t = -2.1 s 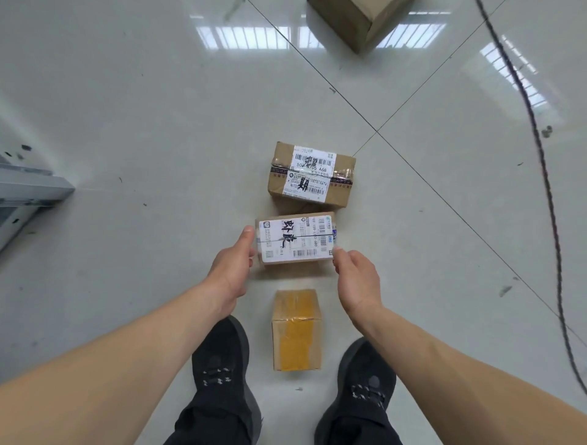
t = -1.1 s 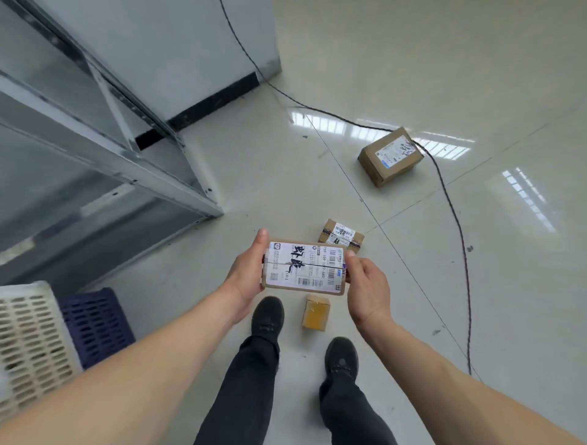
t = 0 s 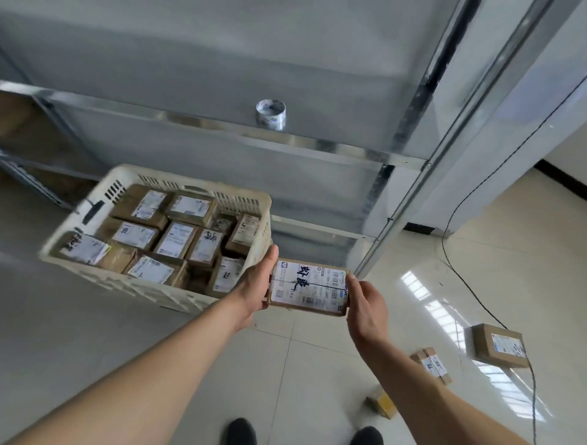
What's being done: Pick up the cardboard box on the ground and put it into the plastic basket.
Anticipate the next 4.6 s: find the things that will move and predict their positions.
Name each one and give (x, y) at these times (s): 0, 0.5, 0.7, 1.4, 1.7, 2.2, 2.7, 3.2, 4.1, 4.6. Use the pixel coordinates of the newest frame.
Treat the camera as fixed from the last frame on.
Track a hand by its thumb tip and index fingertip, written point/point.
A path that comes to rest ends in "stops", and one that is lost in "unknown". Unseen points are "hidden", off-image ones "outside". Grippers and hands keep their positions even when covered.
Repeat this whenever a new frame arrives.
small flat cardboard box with large white label: (308, 286) (199, 245) (189, 223) (153, 189) (114, 190) (96, 216) (97, 215) (92, 210) (21, 190) hidden
left hand: (274, 247)/(297, 274) (178, 219)/(209, 240) (168, 204)/(194, 222) (140, 177)/(160, 197) (110, 172)/(127, 187) (100, 194)/(108, 210) (108, 211)/(95, 229) (100, 201)/(91, 222) (184, 165)/(179, 184) (317, 209)/(286, 231)
right hand: (349, 274)/(339, 292) (250, 237)/(250, 260) (234, 220)/(235, 241) (196, 194)/(200, 211) (156, 194)/(161, 217) (121, 215)/(120, 236) (118, 218)/(125, 233) (120, 207)/(129, 221) (209, 180)/(208, 190) (357, 247)/(350, 246)

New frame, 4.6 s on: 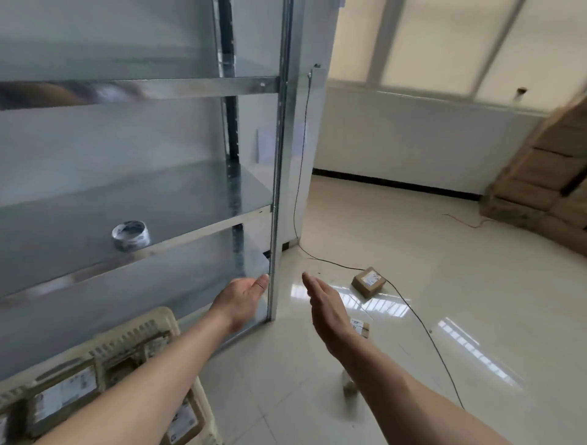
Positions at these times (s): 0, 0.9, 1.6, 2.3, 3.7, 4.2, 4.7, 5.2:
cardboard box with dark tape stripe: (359, 328) (359, 328) (359, 328) (359, 328) (365, 306) (376, 242) (375, 224) (336, 245)
left hand: (264, 271)/(253, 301) (368, 246)/(356, 256) (414, 221)/(406, 234) (383, 230)/(377, 235) (361, 283)/(361, 296) (366, 220)/(368, 234) (354, 209)/(360, 222) (317, 221)/(314, 244)
right hand: (305, 272)/(295, 278) (404, 261)/(394, 270) (456, 226)/(436, 236) (410, 236)/(406, 239) (379, 299)/(376, 304) (393, 236)/(388, 242) (390, 207)/(380, 220) (343, 221)/(335, 237)

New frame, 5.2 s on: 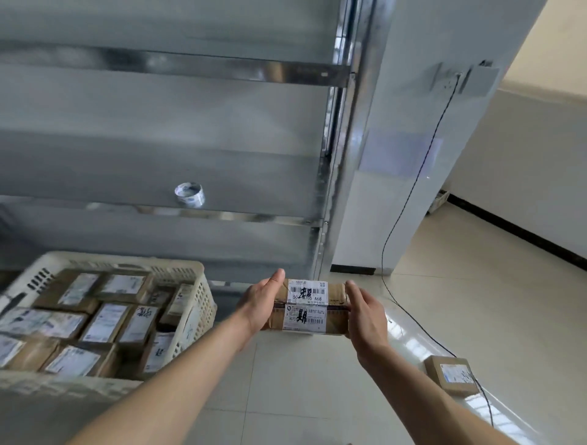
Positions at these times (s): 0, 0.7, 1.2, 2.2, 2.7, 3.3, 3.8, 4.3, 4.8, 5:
cardboard box with dark tape stripe: (308, 306) (133, 307) (89, 293) (57, 293) (65, 307) (50, 300) (44, 295) (44, 295) hidden hidden
left hand: (285, 263)/(295, 288) (74, 268)/(104, 281) (26, 247)/(53, 268) (28, 260)/(35, 260) (29, 292)/(40, 287) (6, 284)/(19, 285) (21, 253)/(35, 258) (71, 278)/(83, 287) (184, 342)/(152, 358) (244, 351)/(214, 357)
right hand: (348, 282)/(335, 295) (146, 273)/(149, 286) (106, 257)/(103, 270) (47, 263)/(59, 277) (50, 277)/(75, 288) (50, 265)/(60, 276) (26, 237)/(50, 252) (97, 283)/(81, 292) (209, 380)/(240, 368) (285, 398)/(299, 393)

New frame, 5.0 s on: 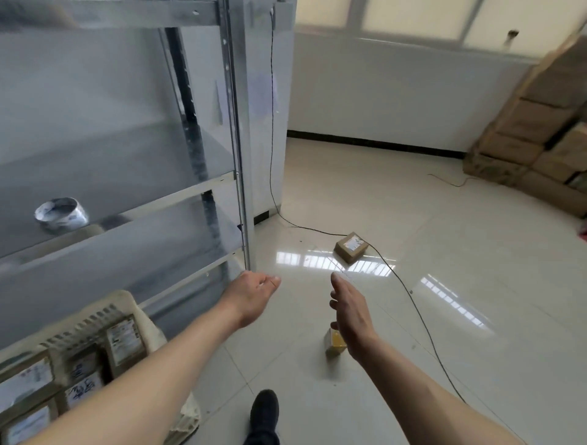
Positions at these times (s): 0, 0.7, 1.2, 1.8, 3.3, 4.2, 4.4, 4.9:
left hand: (276, 276)/(260, 295) (347, 233)/(338, 244) (367, 246)/(367, 258) (338, 295)/(338, 304) (321, 324)/(321, 334) (323, 319)/(323, 329) stops
right hand: (331, 269)/(327, 272) (392, 235)/(385, 246) (396, 244)/(390, 252) (356, 289)/(353, 297) (335, 338)/(337, 334) (334, 331)/(336, 329) (333, 329)/(337, 329) (337, 331)/(337, 334)

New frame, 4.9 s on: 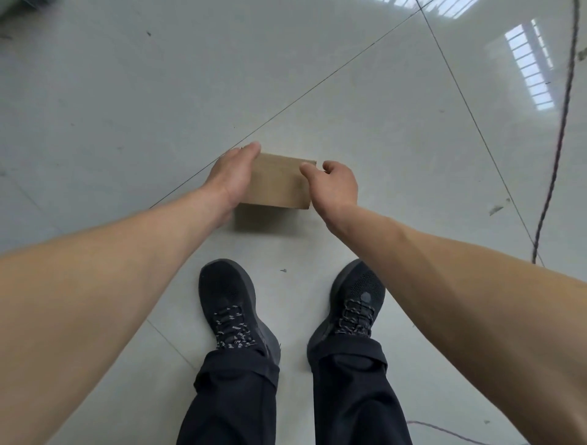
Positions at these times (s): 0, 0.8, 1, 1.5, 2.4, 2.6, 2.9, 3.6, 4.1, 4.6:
small cardboard box with yellow tape: (277, 181) (225, 140) hidden hidden hidden hidden hidden hidden hidden hidden
left hand: (260, 140)/(263, 160) (69, 18)/(172, 115) unknown
right hand: (308, 168)/(309, 174) (320, 73)/(309, 110) unknown

